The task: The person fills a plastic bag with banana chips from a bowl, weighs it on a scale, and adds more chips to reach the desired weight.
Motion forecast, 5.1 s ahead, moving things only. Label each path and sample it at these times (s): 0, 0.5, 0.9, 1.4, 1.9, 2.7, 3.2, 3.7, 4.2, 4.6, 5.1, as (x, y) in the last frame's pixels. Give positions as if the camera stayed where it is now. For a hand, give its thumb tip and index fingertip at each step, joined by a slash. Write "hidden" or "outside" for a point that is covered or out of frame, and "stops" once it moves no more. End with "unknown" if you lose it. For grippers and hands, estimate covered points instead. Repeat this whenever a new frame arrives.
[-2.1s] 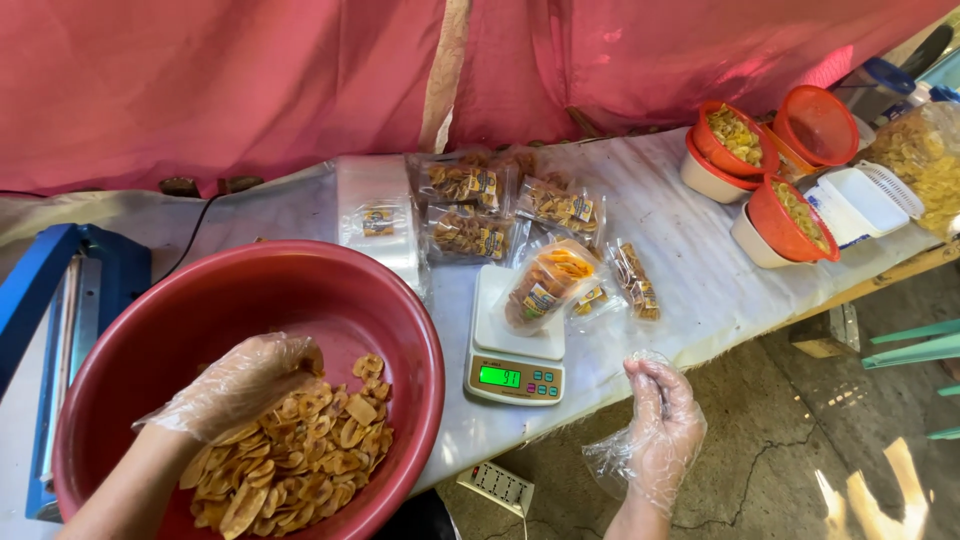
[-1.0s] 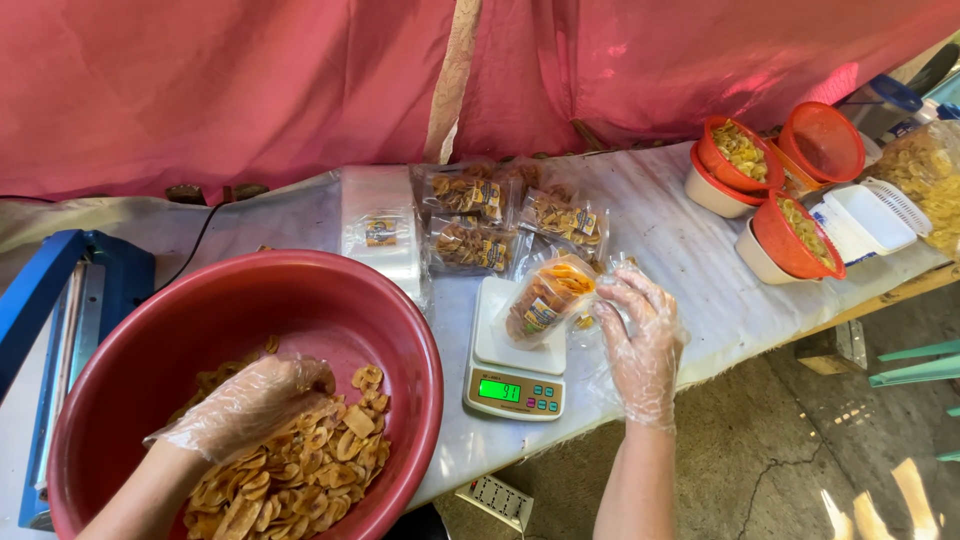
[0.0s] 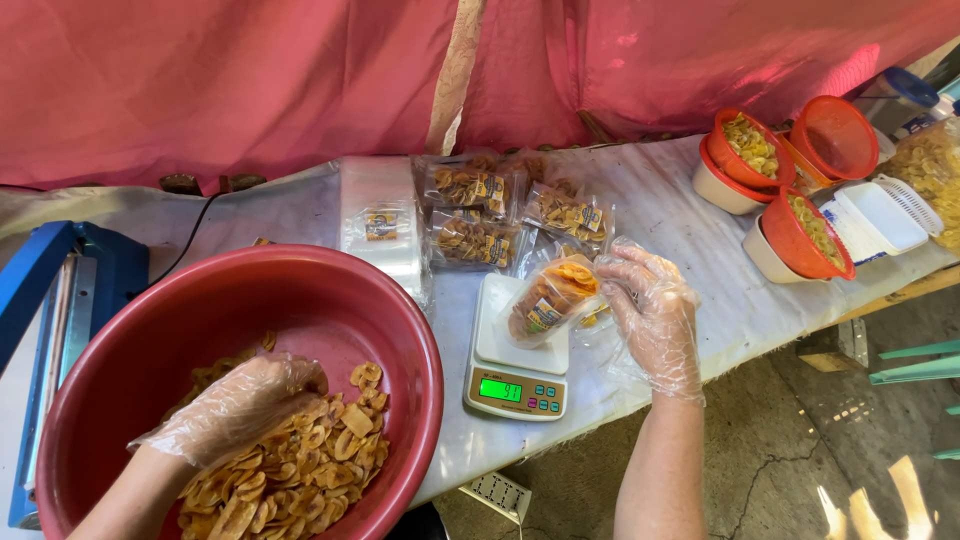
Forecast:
single banana chip: hidden hidden hidden hidden hidden hidden (637, 284) (652, 329) (541, 342) hidden hidden
left hand: (313, 405)/(322, 394) (323, 409)/(326, 395) (327, 410)/(326, 398) (327, 414)/(328, 399) (371, 371)/(375, 354) (546, 288)/(555, 275) (518, 273)/(529, 248) (513, 285)/(525, 263) (490, 299)/(503, 276) (407, 315)/(416, 290) (381, 378)/(405, 352)
right hand: (604, 285)/(604, 269) (608, 291)/(608, 276) (599, 297)/(588, 276) (588, 306)/(577, 282) (587, 292)/(570, 272) (576, 290)/(568, 274) (651, 294)/(650, 280) (668, 337)/(671, 321) (557, 348)/(552, 335) (367, 413)/(362, 403) (406, 419)/(392, 397)

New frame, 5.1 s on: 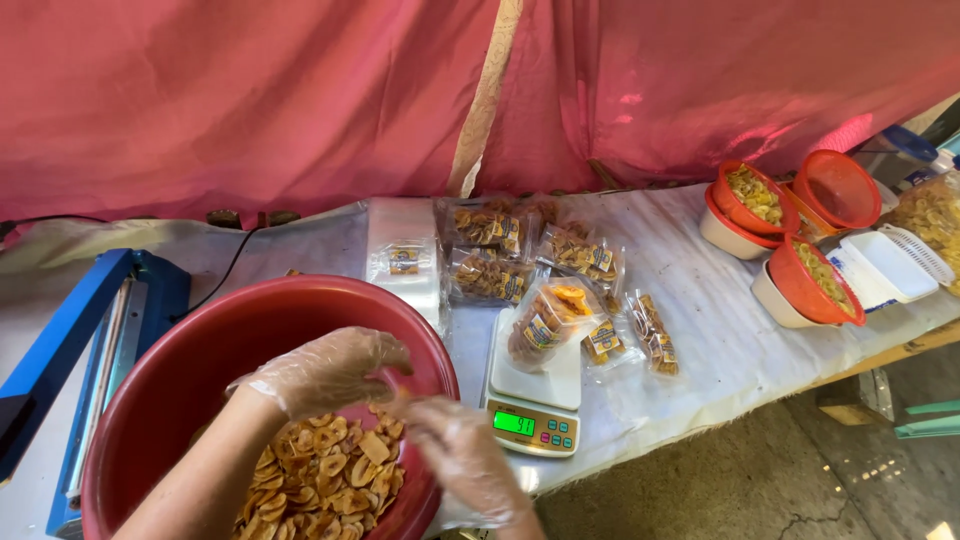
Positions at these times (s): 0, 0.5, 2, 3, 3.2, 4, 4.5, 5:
clear labeled bag filled with banana chips: (550, 320) (540, 327) (307, 370) (300, 403) (304, 407) (306, 405) (304, 413) (311, 413)
left hand: (391, 390)/(414, 366) (534, 298)/(533, 292) (311, 341)/(312, 331) (360, 373)/(361, 332) (362, 377)/(359, 337) (363, 376)/(360, 352) (349, 385)/(349, 363) (354, 367)/(353, 353)
right hand: (412, 428)/(400, 407) (585, 330)/(586, 315) (393, 335)/(387, 324) (373, 369)/(352, 338) (377, 370)/(348, 345) (373, 366)/(368, 349) (380, 366)/(377, 351) (371, 370)/(366, 349)

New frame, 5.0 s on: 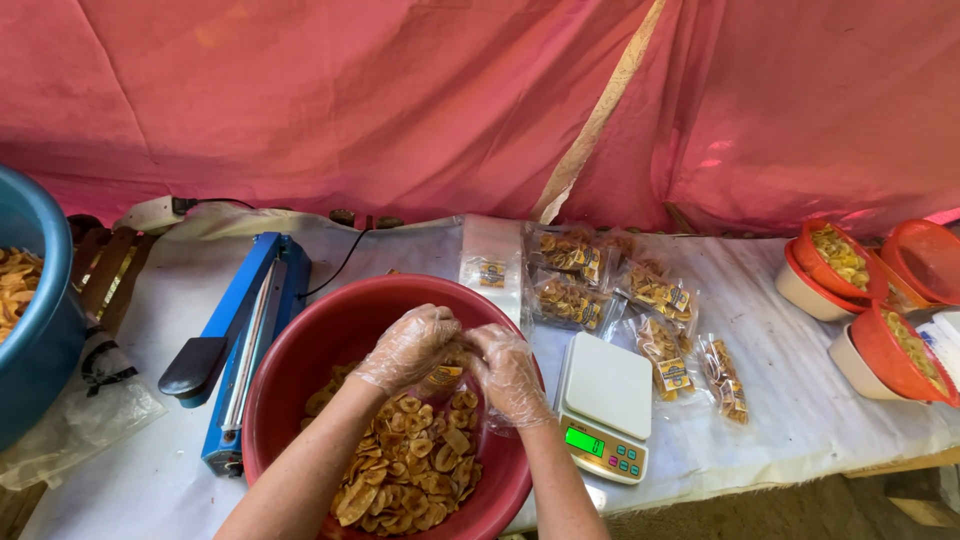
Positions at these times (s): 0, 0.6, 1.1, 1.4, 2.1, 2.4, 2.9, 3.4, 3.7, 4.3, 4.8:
left hand: (456, 349)/(456, 337) (448, 351)/(442, 341) (432, 348)/(433, 341) (423, 354)/(430, 341) (448, 347)/(454, 343) (460, 356)/(457, 346) (453, 356)/(441, 348) (425, 351)/(430, 340) (432, 354)/(439, 346) (457, 357)/(461, 348) (462, 363)/(460, 353)
right hand: (470, 354)/(468, 335) (459, 353)/(453, 338) (452, 355)/(449, 341) (450, 355)/(447, 342) (473, 356)/(471, 339) (478, 359)/(473, 344) (474, 356)/(471, 345) (463, 355)/(462, 344) (464, 360)/(460, 347) (478, 366)/(476, 351) (479, 364)/(480, 351)

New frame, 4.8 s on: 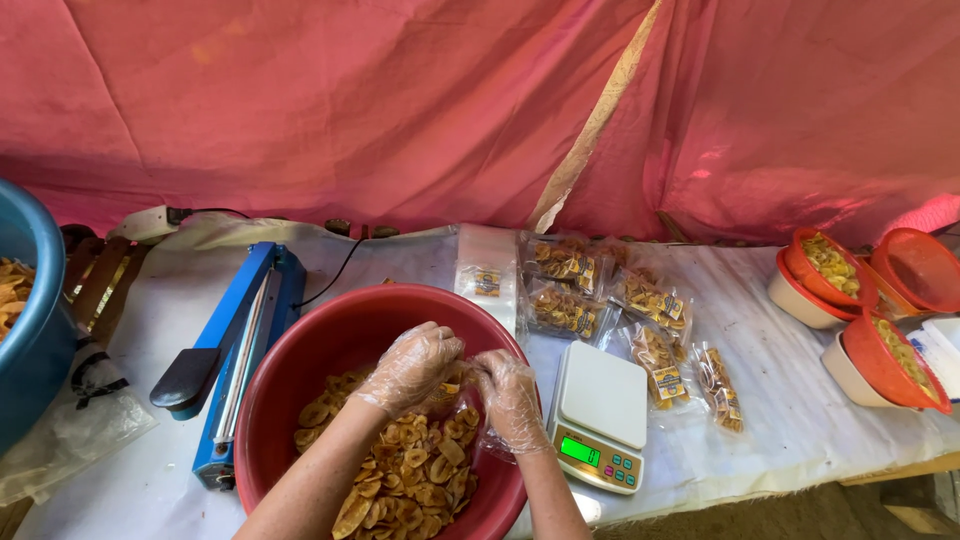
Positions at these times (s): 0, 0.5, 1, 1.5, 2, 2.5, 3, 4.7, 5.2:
clear labeled bag filled with banana chips: (447, 388) (438, 382) (446, 390) (447, 388) (590, 297) (606, 327) (625, 325) stops
left hand: (457, 370)/(455, 360) (423, 361)/(429, 354) (433, 370)/(436, 363) (429, 365)/(431, 359) (435, 342)/(431, 334) (528, 400)/(518, 380) (547, 462)/(560, 448) unknown
right hand: (474, 371)/(475, 358) (470, 369)/(470, 362) (469, 369)/(464, 359) (487, 377)/(488, 373) (645, 315)/(633, 316) (646, 348)/(665, 347) (609, 360)/(645, 324) unknown

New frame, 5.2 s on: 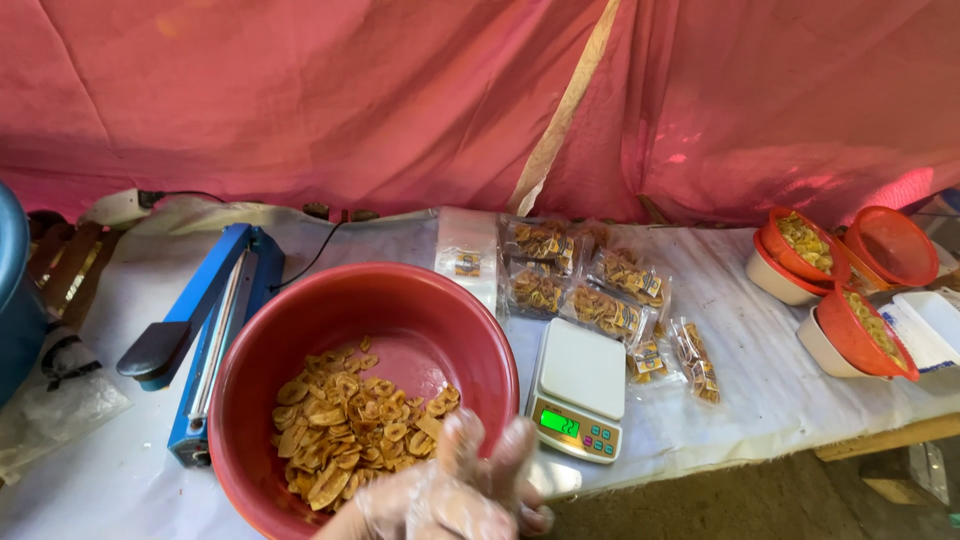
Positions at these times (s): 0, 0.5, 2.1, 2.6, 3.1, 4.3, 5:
empty clear labeled plastic bag: (466, 262) (466, 262) (466, 262) (466, 262) (466, 262) (470, 277) (470, 292)

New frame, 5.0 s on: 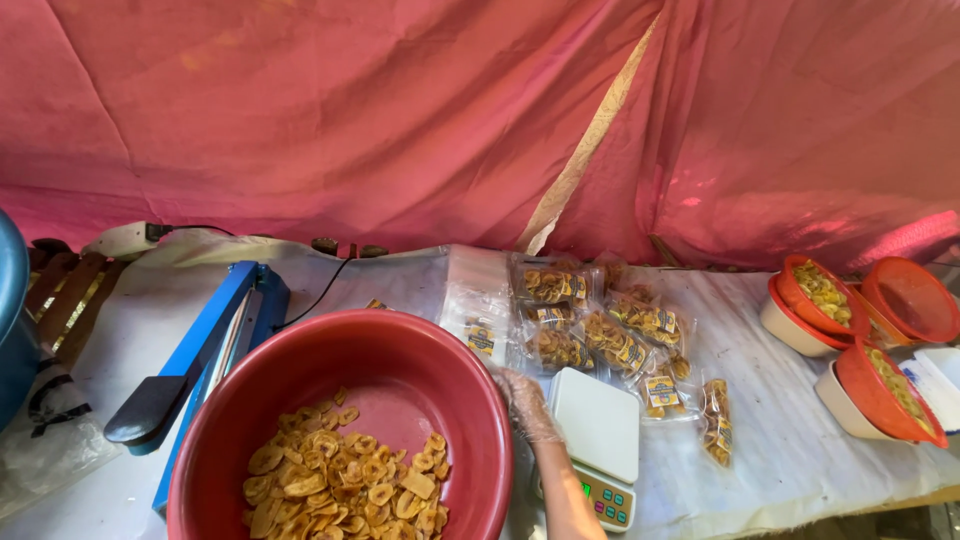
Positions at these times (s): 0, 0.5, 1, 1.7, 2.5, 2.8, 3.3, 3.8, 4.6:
empty clear labeled plastic bag: (478, 336) (462, 430) (346, 438) (327, 464) (338, 469) (344, 463) (348, 462) (348, 465) (340, 474)
right hand: (501, 370)/(492, 368) (559, 418)/(549, 408) (393, 496)/(387, 457) (355, 525)/(345, 484) (369, 528)/(376, 474) (398, 509)/(396, 494) (401, 511)/(394, 505) (399, 511)/(394, 512) (395, 519)/(398, 497)

